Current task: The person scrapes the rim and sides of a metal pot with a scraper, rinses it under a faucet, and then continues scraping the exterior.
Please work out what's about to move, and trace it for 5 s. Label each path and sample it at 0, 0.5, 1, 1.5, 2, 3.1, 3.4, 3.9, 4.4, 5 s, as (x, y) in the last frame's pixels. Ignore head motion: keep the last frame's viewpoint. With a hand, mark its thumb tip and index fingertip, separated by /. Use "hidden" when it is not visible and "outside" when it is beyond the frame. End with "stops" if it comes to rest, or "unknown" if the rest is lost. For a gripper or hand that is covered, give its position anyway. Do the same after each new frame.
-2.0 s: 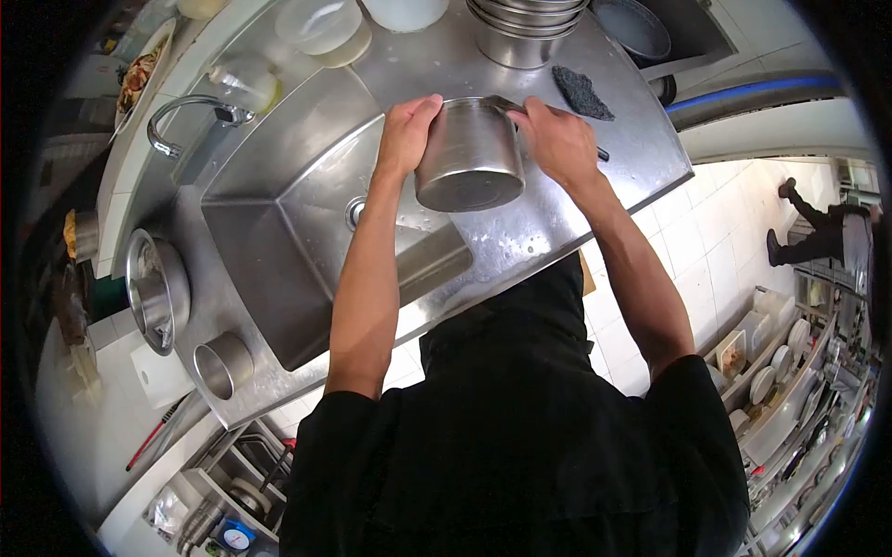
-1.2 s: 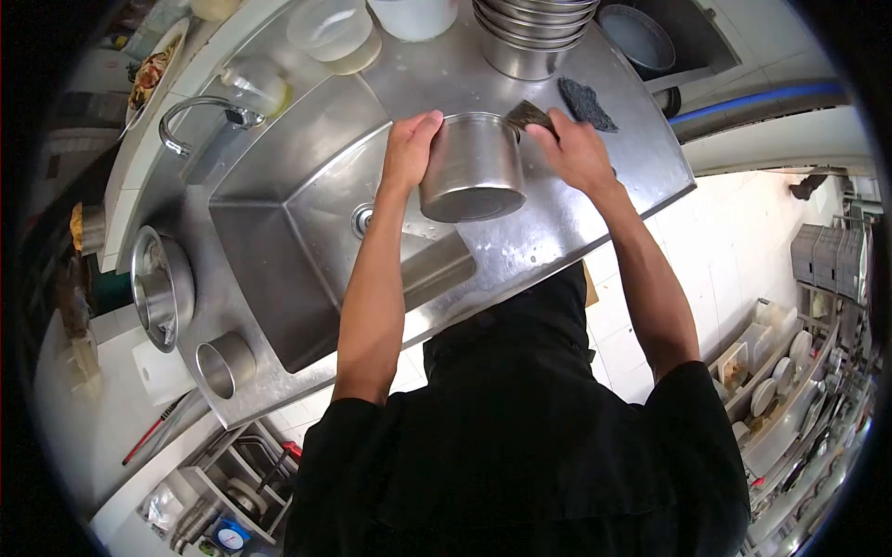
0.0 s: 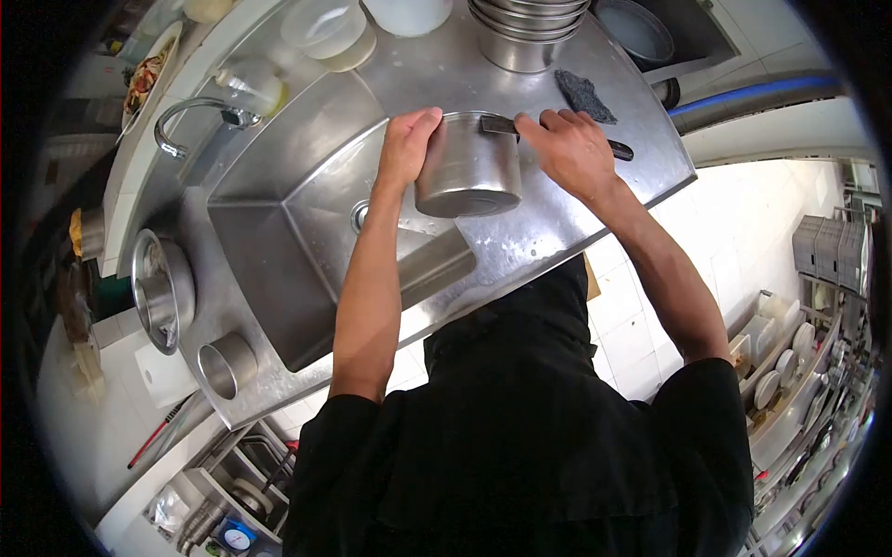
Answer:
stainless steel pot: (468, 164) (470, 164) (470, 165) (472, 169) (466, 169) (466, 165) (465, 165) (471, 165) (464, 162) (450, 163)
black-handled metal scraper: (553, 136) (560, 141) (563, 142) (548, 146) (542, 133) (559, 132) (566, 135) (543, 137) (527, 130) (552, 168)
left hand: (434, 112)/(432, 136) (431, 113)/(429, 137) (425, 115)/(427, 140) (427, 123)/(428, 147) (430, 118)/(430, 142) (426, 114)/(426, 138) (425, 113)/(426, 137) (431, 111)/(432, 134) (419, 110)/(421, 134) (406, 114)/(412, 138)
right hand: (545, 140)/(531, 125) (546, 143)/(533, 128) (545, 141)/(537, 130) (525, 143)/(525, 133) (514, 127)/(534, 124) (520, 124)/(543, 121) (527, 125)/(546, 121) (501, 127)/(525, 123) (488, 120)/(510, 118) (544, 159)/(551, 174)

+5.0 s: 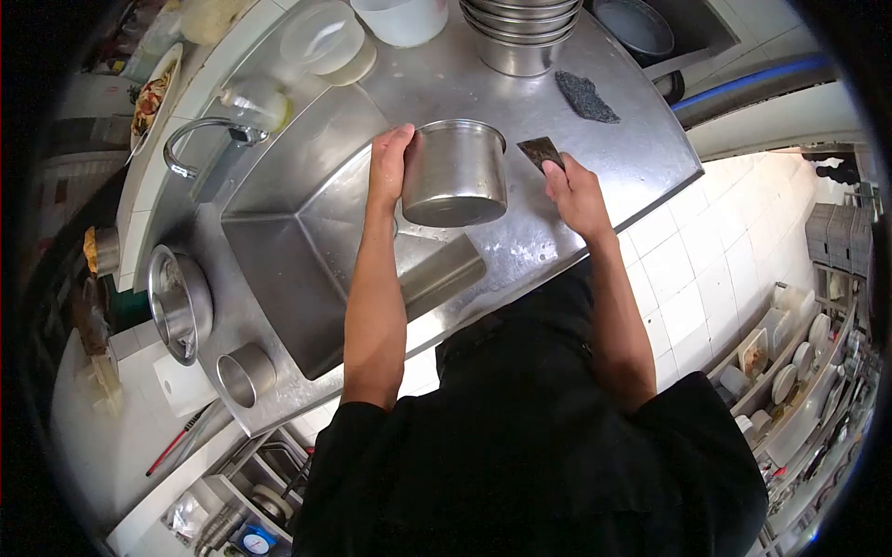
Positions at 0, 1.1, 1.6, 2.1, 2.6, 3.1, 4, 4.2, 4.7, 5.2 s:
stainless steel pot: (454, 173) (477, 162) (483, 160) stops
black-handled metal scraper: (555, 173) (556, 124) (541, 121) (561, 122) (565, 121) (547, 125) (569, 140) (560, 137) stops
left hand: (408, 127)/(415, 150) (436, 103)/(435, 131) (454, 98)/(449, 122) (450, 95)/(448, 119) (452, 101)/(452, 123) (466, 104)/(462, 115) (435, 116)/(446, 124) stops
right hand: (545, 165)/(554, 179) (528, 116)/(544, 115) (514, 113)/(533, 111) (529, 114)/(546, 112) (534, 119)/(546, 114) (514, 122)/(533, 119) (554, 140)/(551, 132) (546, 137)/(539, 126) stops

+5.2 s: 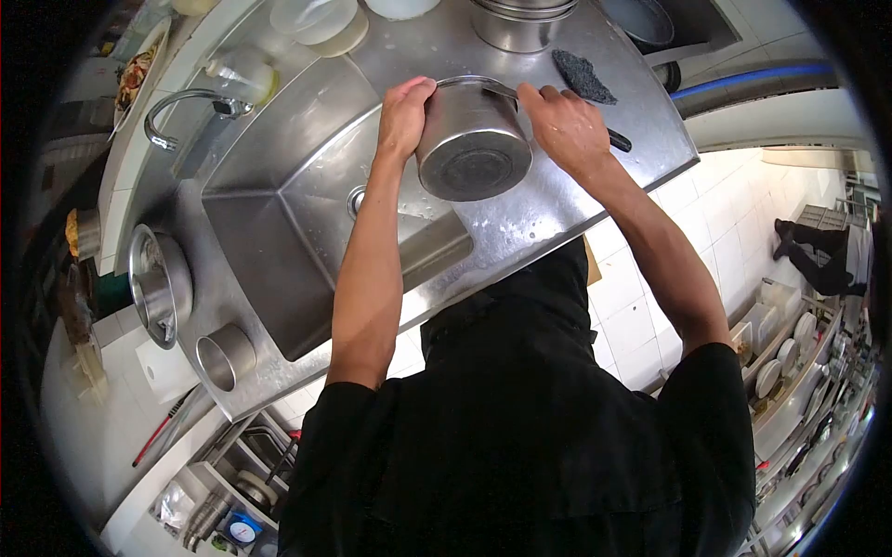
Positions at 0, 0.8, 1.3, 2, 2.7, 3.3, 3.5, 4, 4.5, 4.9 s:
right hand: (540, 109)/(535, 99) (525, 99)/(541, 95) (524, 95)/(539, 90) (524, 102)/(541, 95) stops

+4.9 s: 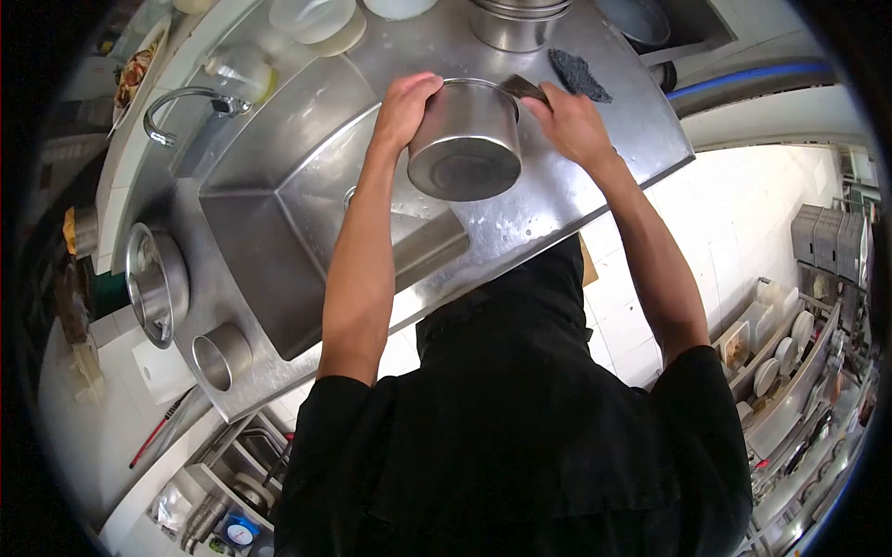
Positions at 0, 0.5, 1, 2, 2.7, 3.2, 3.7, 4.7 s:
black-handled metal scraper: (551, 110) (542, 107) (545, 101) (556, 114) (536, 98) (548, 104) (550, 105) (538, 115)
right hand: (523, 99)/(541, 99) (516, 99)/(536, 97) (511, 95)/(529, 87) (542, 112)/(550, 111) (514, 92)/(530, 92) (547, 113)/(541, 101) (527, 99)/(542, 96) (536, 114)/(534, 101)

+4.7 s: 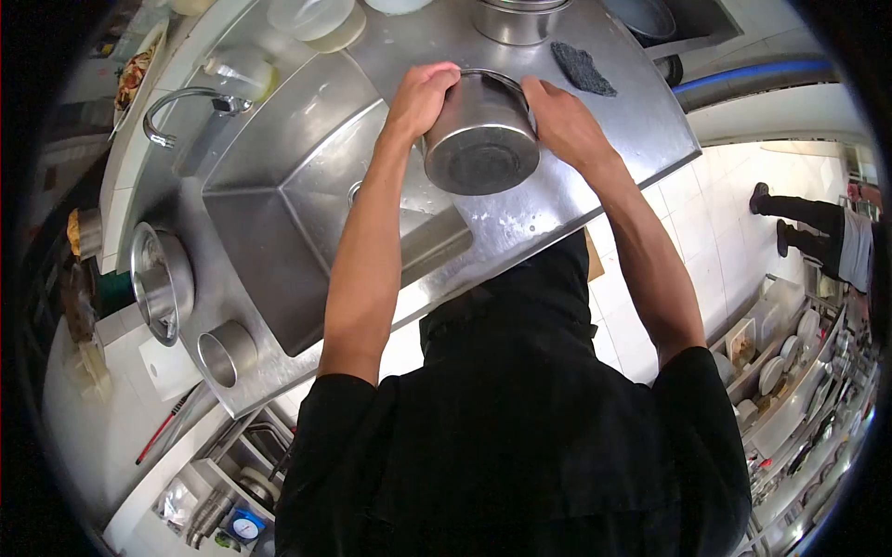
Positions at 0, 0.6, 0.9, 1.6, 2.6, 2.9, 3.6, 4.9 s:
black-handled metal scraper: (541, 110) (575, 109) (575, 107) (576, 111) (562, 116) (557, 109) (566, 108) (535, 109)
left hand: (455, 73)/(460, 79) (448, 82)/(453, 92) (448, 78)/(451, 88) (443, 80)/(445, 93) (433, 86)/(436, 104) (439, 82)/(441, 98) stops
right hand: (538, 109)/(536, 95) (548, 102)/(563, 97) (541, 99)/(559, 91) (547, 104)/(552, 90) (531, 124)/(522, 95) (522, 117)/(512, 87) (526, 112)/(517, 84) (500, 109)/(491, 86)

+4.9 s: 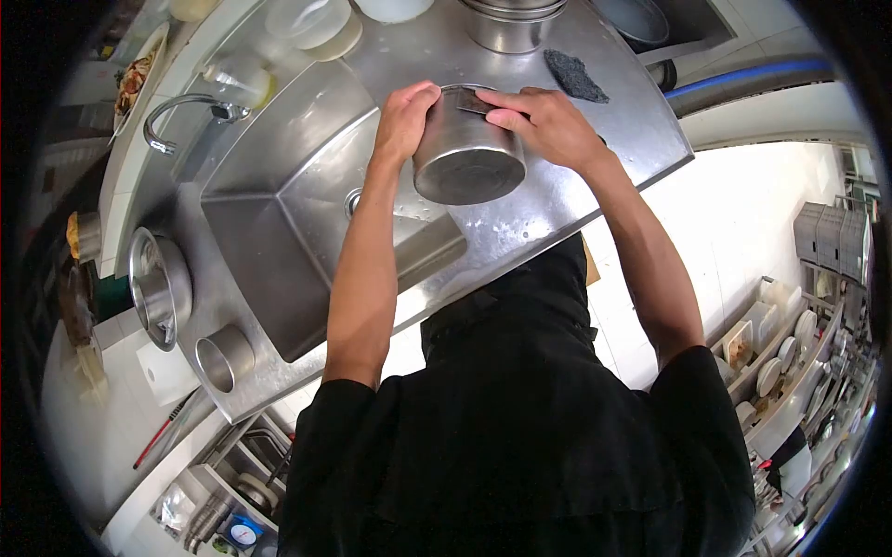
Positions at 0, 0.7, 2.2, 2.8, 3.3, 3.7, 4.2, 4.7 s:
stainless steel pot: (468, 145) (277, 166) (274, 157) (281, 159) (290, 180) (303, 184) (281, 158) (293, 185)
black-handled metal scraper: (527, 117) (583, 153) (590, 137) (606, 143) (616, 156) (598, 144) (593, 168) (578, 137)
left hand: (434, 90)/(436, 105) (247, 127)/(231, 114) (233, 128)/(221, 115) (244, 129)/(224, 121) (238, 177)/(245, 177) (265, 156)/(252, 162) (248, 128)/(228, 140) (266, 146)/(259, 158)
right hand: (492, 118)/(483, 95) (571, 145)/(564, 133) (574, 126)/(573, 117) (593, 133)/(592, 121) (604, 146)/(604, 134) (587, 137)/(588, 124) (612, 135)/(580, 146) (552, 150)/(567, 109)

